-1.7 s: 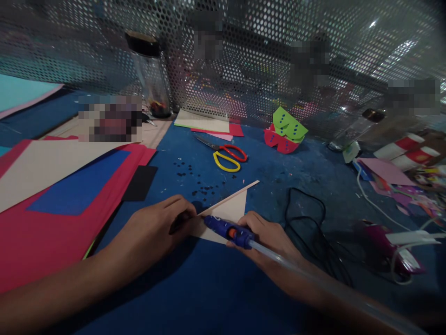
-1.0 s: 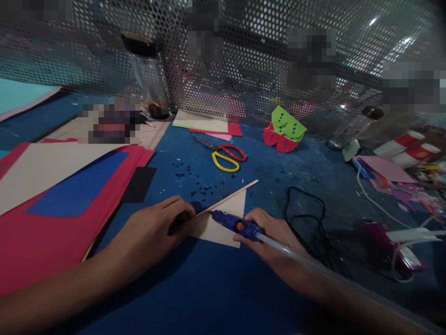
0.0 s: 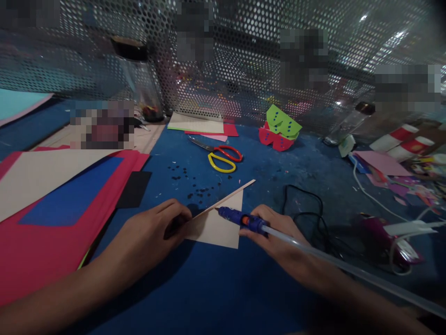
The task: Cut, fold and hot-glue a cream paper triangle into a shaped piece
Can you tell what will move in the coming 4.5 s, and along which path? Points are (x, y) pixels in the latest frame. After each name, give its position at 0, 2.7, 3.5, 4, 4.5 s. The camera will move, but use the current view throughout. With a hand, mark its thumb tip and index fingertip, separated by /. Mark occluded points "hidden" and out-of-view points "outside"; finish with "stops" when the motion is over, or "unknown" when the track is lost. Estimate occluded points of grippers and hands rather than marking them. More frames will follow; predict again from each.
blue hot glue gun: (244, 221) (309, 167) stops
left hand: (182, 225)/(186, 225) (181, 221)/(185, 220) (184, 224)/(188, 225) (186, 223)/(189, 227) (181, 225)/(183, 236)
right hand: (243, 228)/(254, 230) (312, 174)/(317, 166) (241, 206)/(235, 202) (242, 204)/(236, 206) (242, 206)/(234, 207)

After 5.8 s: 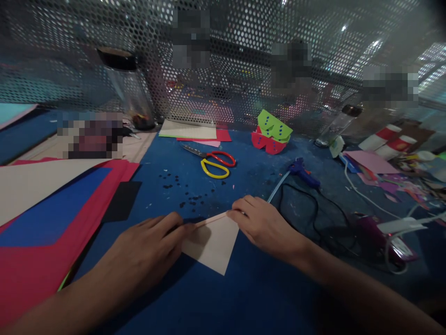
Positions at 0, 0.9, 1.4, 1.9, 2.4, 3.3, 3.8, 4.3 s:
left hand: (177, 236)/(194, 231) (182, 233)/(202, 227) (183, 233)/(198, 231) (183, 235)/(200, 229) (180, 234)/(203, 227) (181, 233)/(203, 228) (181, 235)/(199, 231) (183, 233)/(197, 233)
right hand: (238, 217)/(231, 219) (231, 216)/(224, 218) (210, 217)/(214, 215) (214, 216)/(213, 215) (227, 212)/(218, 210) (235, 208)/(225, 206) (210, 215)/(211, 210) (219, 215)/(213, 210)

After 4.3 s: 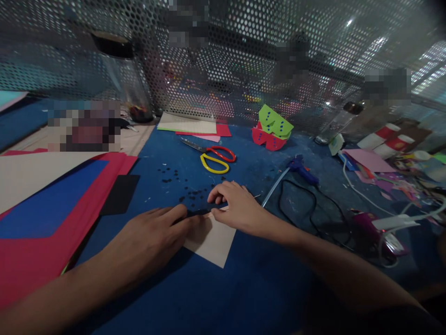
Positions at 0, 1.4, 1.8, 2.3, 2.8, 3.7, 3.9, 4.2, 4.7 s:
left hand: (182, 226)/(196, 226) (175, 228)/(180, 236) (172, 226)/(178, 236) (174, 228)/(183, 232) (177, 224)/(196, 224) (177, 225)/(193, 227) (177, 226)/(196, 225) (177, 227)/(196, 224) (174, 227)/(175, 239)
right hand: (218, 210)/(212, 204) (241, 203)/(226, 201) (245, 202)/(230, 201) (241, 201)/(230, 202) (212, 210)/(212, 209) (223, 209)/(214, 208) (227, 208)/(217, 207) (234, 205)/(222, 205) (242, 203)/(228, 204)

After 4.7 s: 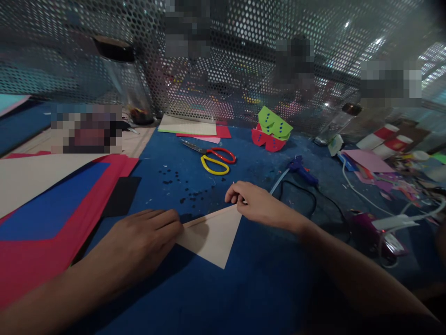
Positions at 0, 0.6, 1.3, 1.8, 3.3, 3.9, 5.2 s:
cream paper triangle: (213, 236) (213, 237) (213, 237) (204, 230) (202, 236) (201, 237) (203, 226)
left hand: (176, 228)/(176, 240) (173, 225)/(177, 235) (180, 224)/(179, 231) (171, 213)/(177, 208) (171, 213)/(179, 214) (178, 215)/(180, 217) (184, 234)/(181, 228)
right hand: (243, 204)/(229, 205) (239, 204)/(230, 205) (237, 205)/(235, 209) (233, 204)/(230, 206) (206, 272)/(211, 255) (202, 274)/(208, 254) (205, 263)/(210, 242)

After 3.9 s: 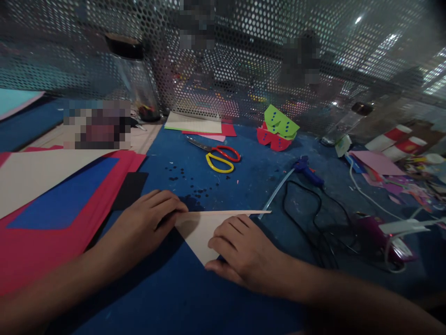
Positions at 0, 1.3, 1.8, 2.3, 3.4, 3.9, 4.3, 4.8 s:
cream paper triangle: (205, 233) (207, 222) stops
left hand: (183, 211)/(185, 213) (189, 230)/(186, 224) (187, 227)/(185, 230) (188, 228)/(190, 230) (191, 269)/(207, 233) (190, 263)/(206, 233) stops
right hand: (206, 269)/(212, 250) (209, 258)/(213, 238) (221, 228)/(223, 224) (219, 238)/(213, 231) stops

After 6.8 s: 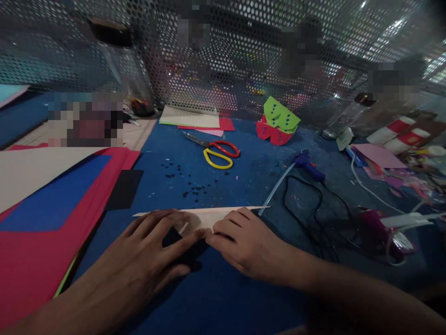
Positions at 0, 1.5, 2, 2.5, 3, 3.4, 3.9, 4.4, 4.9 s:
left hand: (190, 262)/(206, 229) (182, 259)/(197, 238) (174, 260)/(197, 235) (171, 262)/(191, 239) (178, 267)/(201, 237) (184, 273)/(201, 237) (178, 272)/(198, 237) (170, 260)/(192, 240) (178, 235)/(181, 223)
right hand: (218, 243)/(207, 239) (216, 254)/(221, 246) (220, 252)/(226, 244) (223, 252)/(233, 247) (218, 260)/(219, 244) (211, 266)/(209, 240) (220, 259)/(229, 246) (221, 257)/(231, 246) (233, 211)/(232, 209)

